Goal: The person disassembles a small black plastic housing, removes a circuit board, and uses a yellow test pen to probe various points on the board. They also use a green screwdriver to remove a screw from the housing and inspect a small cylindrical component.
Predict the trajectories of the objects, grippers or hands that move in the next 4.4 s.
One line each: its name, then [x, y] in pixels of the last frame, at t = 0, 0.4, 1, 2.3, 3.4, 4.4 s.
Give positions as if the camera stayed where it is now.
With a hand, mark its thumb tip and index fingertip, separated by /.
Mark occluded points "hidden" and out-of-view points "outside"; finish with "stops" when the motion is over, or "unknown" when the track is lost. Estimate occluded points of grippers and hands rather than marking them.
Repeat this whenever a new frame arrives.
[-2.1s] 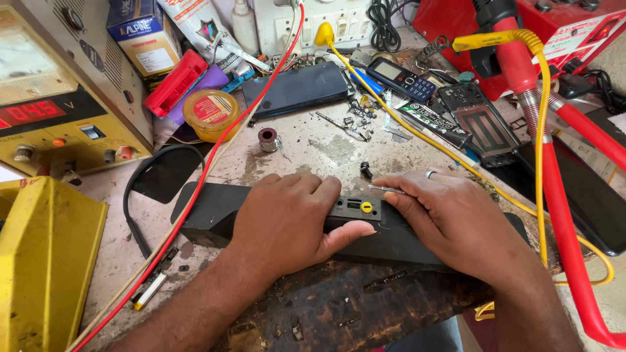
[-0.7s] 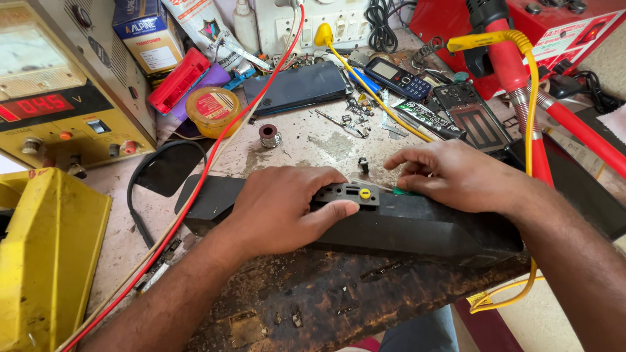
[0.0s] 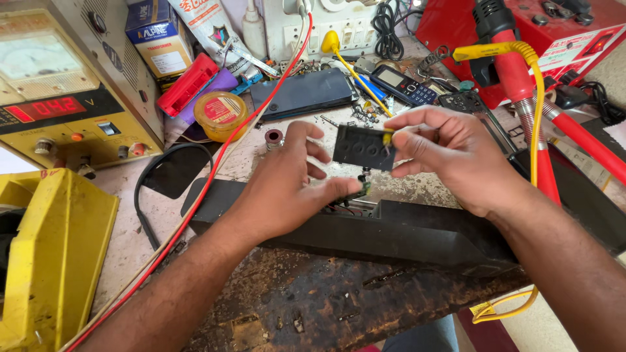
black plastic panel housing with yellow button: [364, 148] [388, 121] [384, 176] stops
small green circuit board: [358, 191] [369, 180] [362, 169] [351, 162] [365, 178] [350, 163]
left hand: [359, 184]/[319, 130] [360, 184]/[349, 174] [350, 173]/[348, 172] [345, 172]/[341, 158] [344, 192]/[356, 178] [343, 177]/[337, 154]
right hand: [400, 138]/[386, 128] [424, 119]/[410, 111] [398, 157]/[390, 152] [372, 170]/[351, 154] [383, 175]/[371, 167] [418, 206]/[408, 184]

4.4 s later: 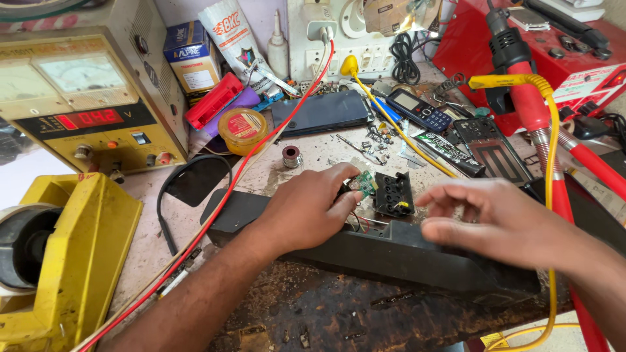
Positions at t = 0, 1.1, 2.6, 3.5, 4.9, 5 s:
small green circuit board: [364, 184] [388, 196] [389, 195] [387, 185] [375, 187] [377, 186]
yellow soldering iron: [499, 81] [499, 81] [556, 60] [612, 186] [541, 218] [538, 222]
left hand: [357, 197]/[352, 175] [367, 210]/[374, 180] [368, 199]/[376, 183] [364, 192]/[374, 178] [352, 191]/[363, 177] [353, 192]/[364, 178]
right hand: [428, 230]/[419, 207] [409, 188]/[401, 186] [522, 63]/[521, 66] [605, 182]/[599, 183] [555, 225]/[545, 221] [552, 225]/[544, 222]

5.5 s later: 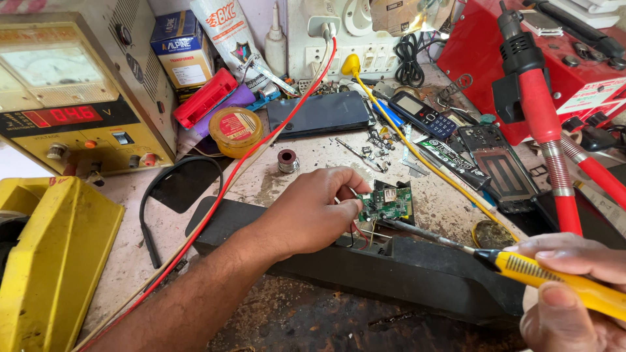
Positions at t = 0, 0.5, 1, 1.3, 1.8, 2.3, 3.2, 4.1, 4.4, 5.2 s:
yellow soldering iron: [551, 280] [531, 299] [522, 296] [518, 294] [510, 289] [512, 294] [508, 293] [513, 298] [507, 301] [516, 306]
right hand: [559, 287]/[555, 277] [517, 289]/[519, 268] [506, 287]/[517, 270] [496, 285]/[508, 262] [487, 276]/[506, 264] [488, 290]/[501, 267] [479, 286]/[489, 261] [485, 285]/[504, 266] [475, 287]/[495, 269] [486, 292]/[508, 275]

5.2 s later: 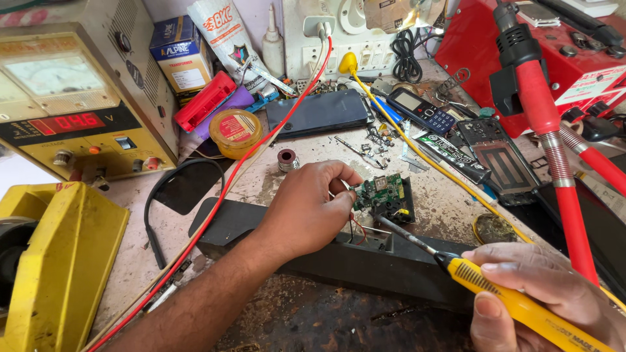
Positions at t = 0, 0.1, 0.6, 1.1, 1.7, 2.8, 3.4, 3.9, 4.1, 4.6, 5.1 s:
small green circuit board: [379, 193] [379, 192] [381, 192] [381, 193] [379, 194] [384, 186] [379, 185] [349, 170] [347, 170] [350, 171] [353, 183]
yellow soldering iron: [507, 294] [506, 294] [501, 295] [501, 295] [494, 298] [596, 236] [443, 166] [531, 217] [557, 254] [550, 284] [523, 292]
left hand: [351, 195]/[353, 188] [351, 196]/[355, 189] [351, 198]/[356, 189] [351, 197]/[357, 188] [345, 197]/[354, 188] [358, 204]/[362, 194] [363, 203]/[366, 192] [358, 171]/[336, 177] [355, 167]/[335, 171] [354, 172]/[344, 157] [350, 182]/[344, 172]
right hand: [477, 282]/[499, 265] [475, 281]/[497, 264] [470, 285]/[493, 264] [470, 281]/[493, 263] [459, 277]/[479, 263] [568, 261]/[575, 237] [394, 175]/[401, 139] [519, 227]/[532, 203] [572, 269]/[563, 238] [543, 270]/[545, 252] [492, 280]/[509, 275]

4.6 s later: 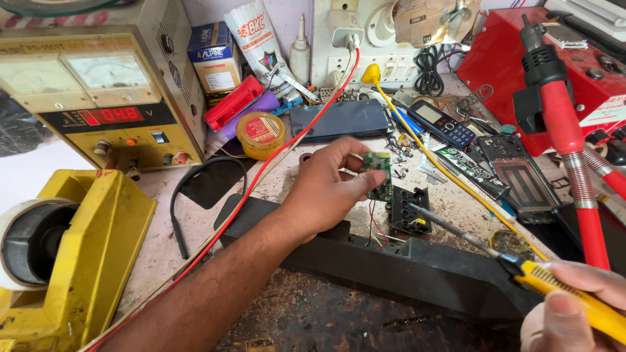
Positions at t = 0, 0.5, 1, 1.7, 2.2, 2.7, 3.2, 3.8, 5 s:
small green circuit board: [378, 176] [379, 188] stops
yellow soldering iron: [572, 298] [545, 304] [520, 296] [515, 294] [517, 296] [518, 292] [517, 293] [521, 294] [513, 290]
left hand: [381, 177]/[372, 162] [377, 186]/[370, 177] [375, 187]/[381, 182] stops
right hand: [565, 284]/[568, 267] [514, 290]/[531, 286] [491, 276]/[510, 266] [485, 278]/[503, 260] [485, 277]/[505, 264] [484, 279]/[498, 258] [484, 279]/[502, 259] [488, 280]/[505, 261] [475, 280]/[495, 254]

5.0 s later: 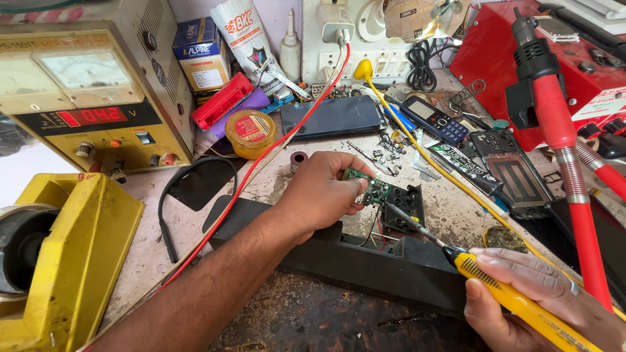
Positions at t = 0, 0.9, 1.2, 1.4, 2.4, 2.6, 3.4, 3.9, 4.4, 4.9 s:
small green circuit board: [369, 189] [367, 187] [363, 172] [365, 173] [366, 178] [366, 178] [366, 182] [369, 177] [391, 171] [408, 174]
yellow soldering iron: [506, 291] [498, 296] [519, 288] [514, 284] [499, 285] [496, 286] [486, 289] [500, 284] [589, 242] [489, 194]
left hand: [365, 184]/[372, 183] [363, 182]/[371, 181] [357, 168]/[363, 163] [358, 170]/[363, 164] [364, 176]/[368, 167] [362, 177]/[367, 168] [360, 181]/[366, 175] [363, 173]/[370, 165] [389, 165]/[380, 149] [401, 176]/[398, 157]
right hand: [467, 281]/[487, 255] [469, 284]/[489, 261] [489, 274]/[510, 257] [483, 270]/[507, 254] [467, 278]/[486, 249] [463, 275]/[482, 251] [452, 273]/[469, 253] [458, 268]/[481, 240] [517, 227]/[536, 208] [427, 197]/[459, 165]

